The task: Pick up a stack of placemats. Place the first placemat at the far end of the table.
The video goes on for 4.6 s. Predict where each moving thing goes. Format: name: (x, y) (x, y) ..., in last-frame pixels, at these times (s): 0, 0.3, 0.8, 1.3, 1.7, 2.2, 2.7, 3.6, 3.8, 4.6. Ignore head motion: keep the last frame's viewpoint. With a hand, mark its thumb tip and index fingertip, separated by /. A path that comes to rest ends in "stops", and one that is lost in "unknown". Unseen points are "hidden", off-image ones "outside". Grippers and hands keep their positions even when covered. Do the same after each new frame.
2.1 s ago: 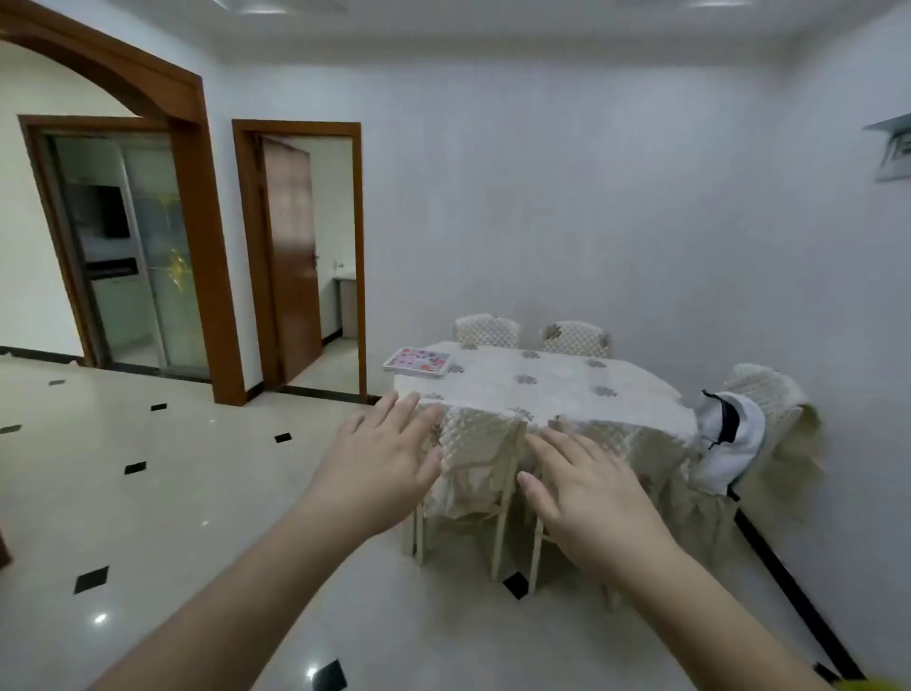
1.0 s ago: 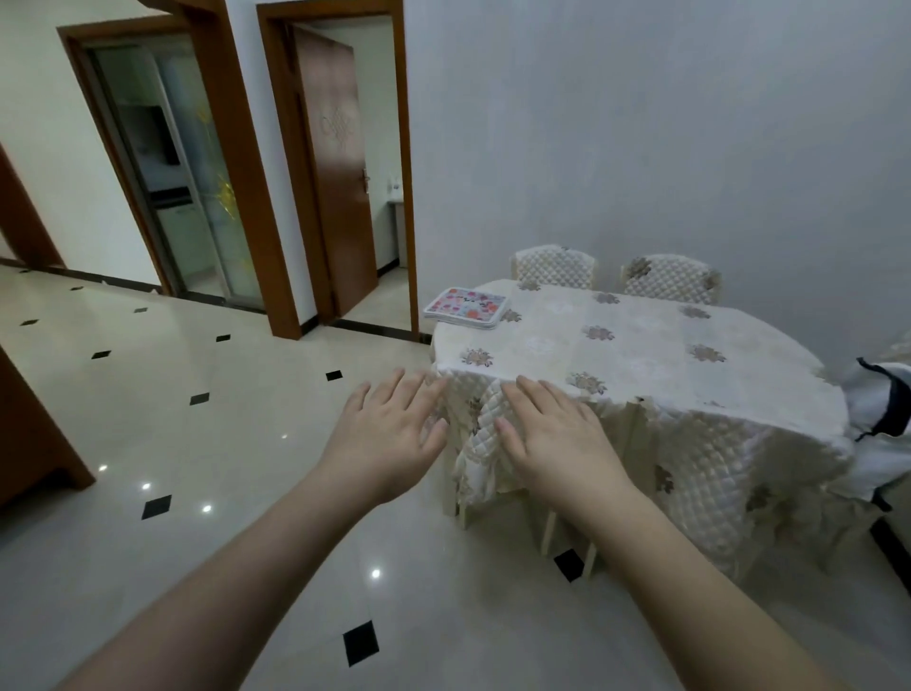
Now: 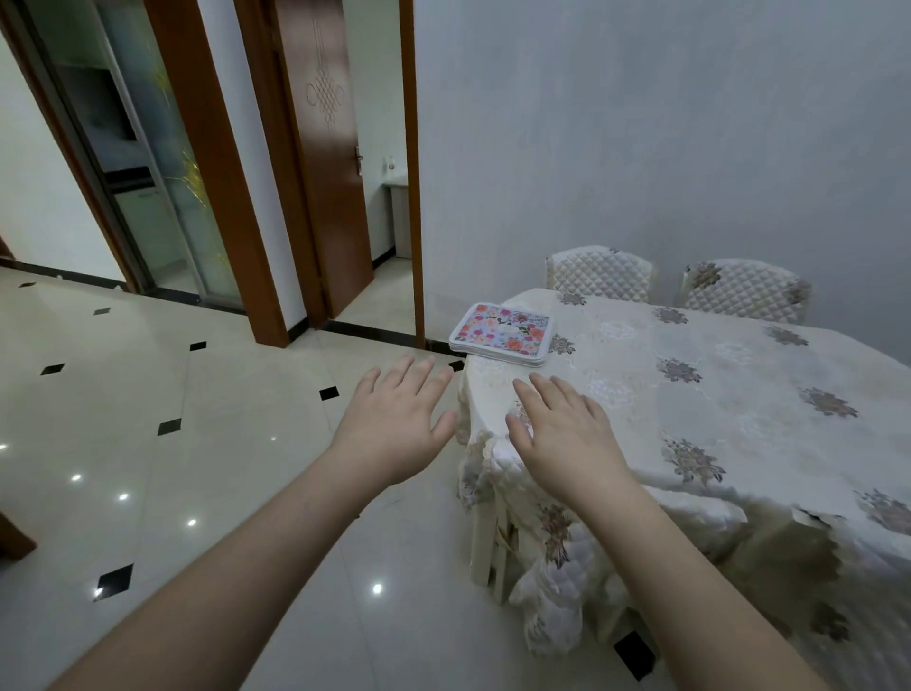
left hand: (454, 398)/(450, 355) (468, 343)/(463, 313) (439, 301)/(438, 285) (444, 285)/(447, 269) (464, 297)/(467, 288) (471, 324)/(475, 321) (475, 332)/(479, 320) (470, 316)/(470, 313) (469, 310)/(459, 305) (489, 295)/(496, 290)
right hand: (513, 410)/(518, 372) (510, 349)/(515, 326) (463, 310)/(472, 295) (468, 300)/(479, 288) (496, 310)/(510, 304) (503, 330)/(520, 325) (511, 341)/(547, 331) (529, 328)/(551, 330) (530, 323)/(533, 330) (542, 321)/(562, 323)

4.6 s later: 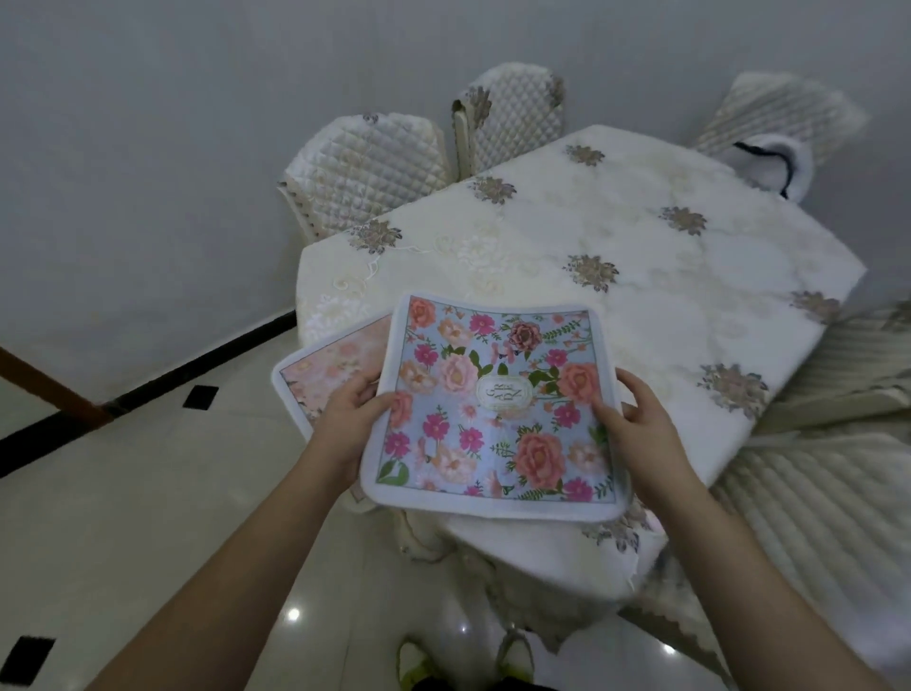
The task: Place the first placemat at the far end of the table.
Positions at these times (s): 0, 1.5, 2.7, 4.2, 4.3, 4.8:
blue floral placemat: (498, 406) outside outside outside outside outside
left hand: (398, 395)/(400, 372) outside outside outside outside outside
right hand: (596, 396)/(610, 368) outside outside outside outside outside

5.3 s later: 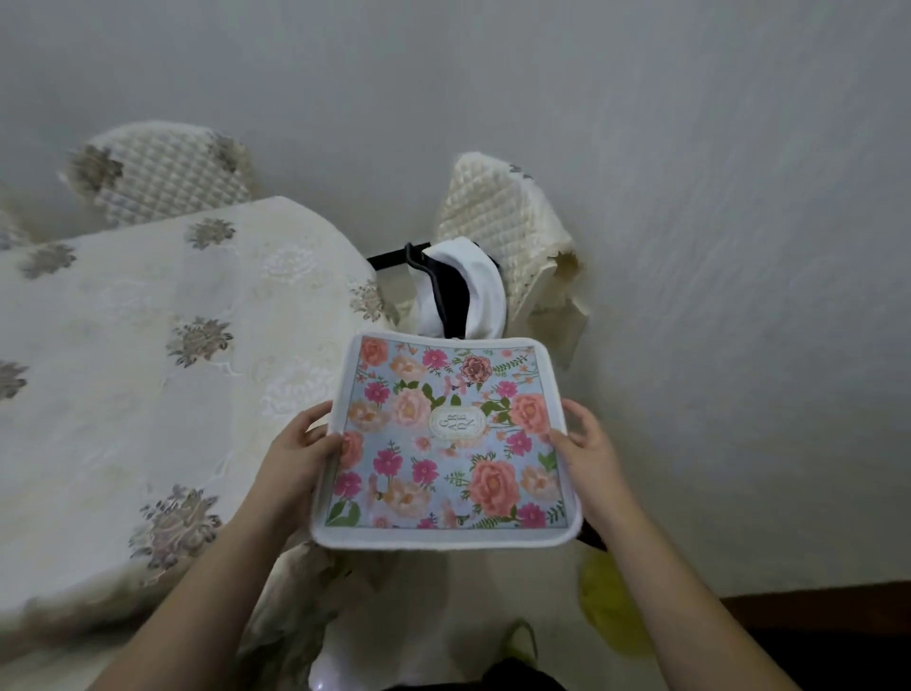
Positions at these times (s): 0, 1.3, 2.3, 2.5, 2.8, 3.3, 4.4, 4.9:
blue floral placemat: (448, 435) (230, 395) (149, 434) (158, 430) (164, 432) stops
left hand: (345, 431)/(344, 408) (144, 472)/(119, 465) (137, 522)/(116, 527) (155, 516)/(134, 517) (153, 516)/(147, 520) (170, 501)/(168, 506) (123, 495)/(115, 510) (107, 457)/(70, 477)
right hand: (545, 429)/(552, 404) (273, 324)/(264, 312) (144, 355)/(134, 362) (158, 355)/(148, 361) (165, 357)/(153, 361) (177, 356)/(164, 360) (147, 371)/(135, 371) (104, 450)/(66, 454)

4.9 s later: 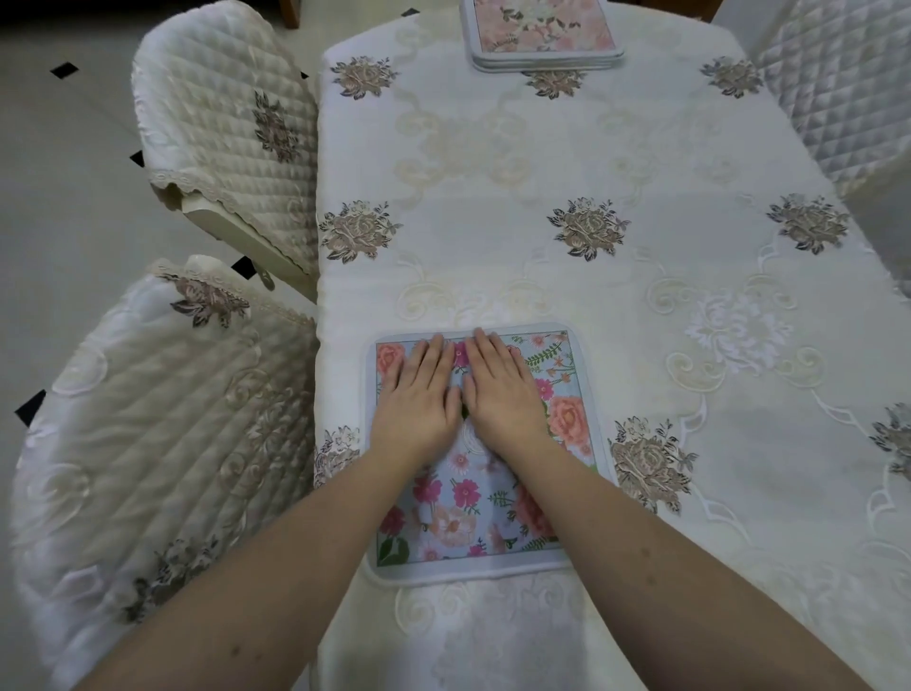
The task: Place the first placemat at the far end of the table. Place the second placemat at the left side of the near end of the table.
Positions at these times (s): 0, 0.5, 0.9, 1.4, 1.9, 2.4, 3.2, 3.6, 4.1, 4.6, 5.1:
left hand: (454, 384)/(445, 344) (433, 410)/(412, 365) (459, 494)/(446, 439) (400, 505)/(376, 444) (386, 491)/(373, 470) (284, 633)/(278, 540) outside outside outside outside outside
right hand: (470, 373)/(474, 334) (544, 402)/(565, 363) (494, 486)/(506, 436) (579, 490)/(598, 447) (551, 494)/(557, 459) (437, 586)/(454, 525) outside outside outside outside outside

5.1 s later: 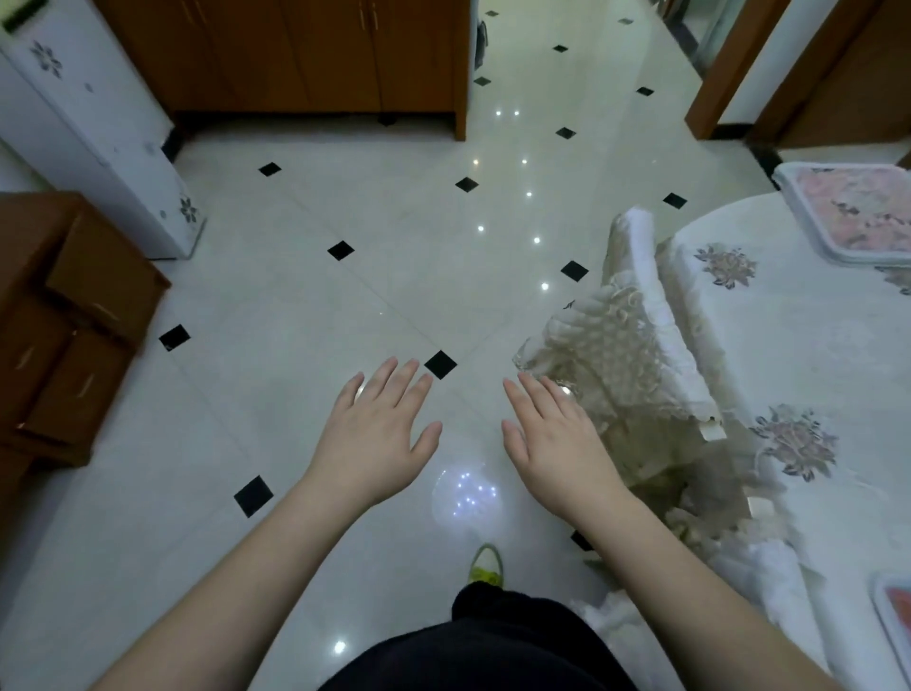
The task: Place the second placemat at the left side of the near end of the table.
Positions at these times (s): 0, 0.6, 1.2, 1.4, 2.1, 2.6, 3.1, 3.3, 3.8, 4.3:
left hand: (435, 419)/(423, 373) (435, 226)/(428, 212) (444, 123)/(449, 120) (473, 103)/(481, 101) (567, 35)/(582, 41) (622, 24)/(642, 38) (734, 32)/(754, 47) (779, 38)/(801, 54) (844, 80)/(858, 97) (879, 128)/(892, 152)
right hand: (507, 420)/(509, 382) (474, 221)/(479, 213) (478, 127)/(493, 131) (510, 111)/(523, 118) (587, 50)/(602, 63) (644, 36)/(664, 53) (739, 56)/(755, 76) (780, 63)/(798, 84) (854, 79)/(873, 111) (871, 123)/(879, 161)

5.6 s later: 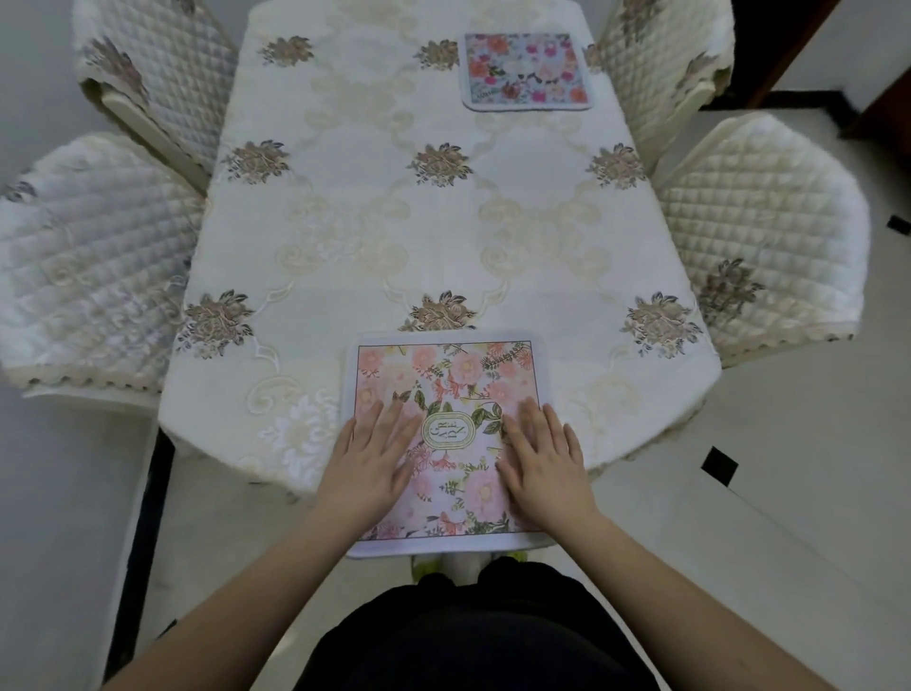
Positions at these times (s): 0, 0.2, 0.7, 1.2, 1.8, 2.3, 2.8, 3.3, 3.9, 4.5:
pink floral placemat: (448, 439) (448, 439) (449, 439) (449, 440) (484, 423) (583, 437) (712, 445) (680, 380) (621, 277) (578, 251)
left hand: (407, 463)/(410, 415) (407, 458)/(399, 412) (397, 450)/(361, 403) (368, 446)/(340, 395) (399, 416)/(395, 379) (496, 417)/(503, 390) (628, 423)/(627, 398) (592, 364)/(584, 343) (541, 268)/(545, 250) (509, 245)/(501, 233)
right hand: (502, 458)/(509, 418) (502, 461)/(512, 421) (516, 452)/(531, 410) (541, 457)/(533, 407) (580, 456)/(589, 402) (688, 474)/(704, 417) (821, 468)/(826, 410) (789, 394)/(788, 350) (718, 288)/(715, 258) (664, 261)/(655, 242)

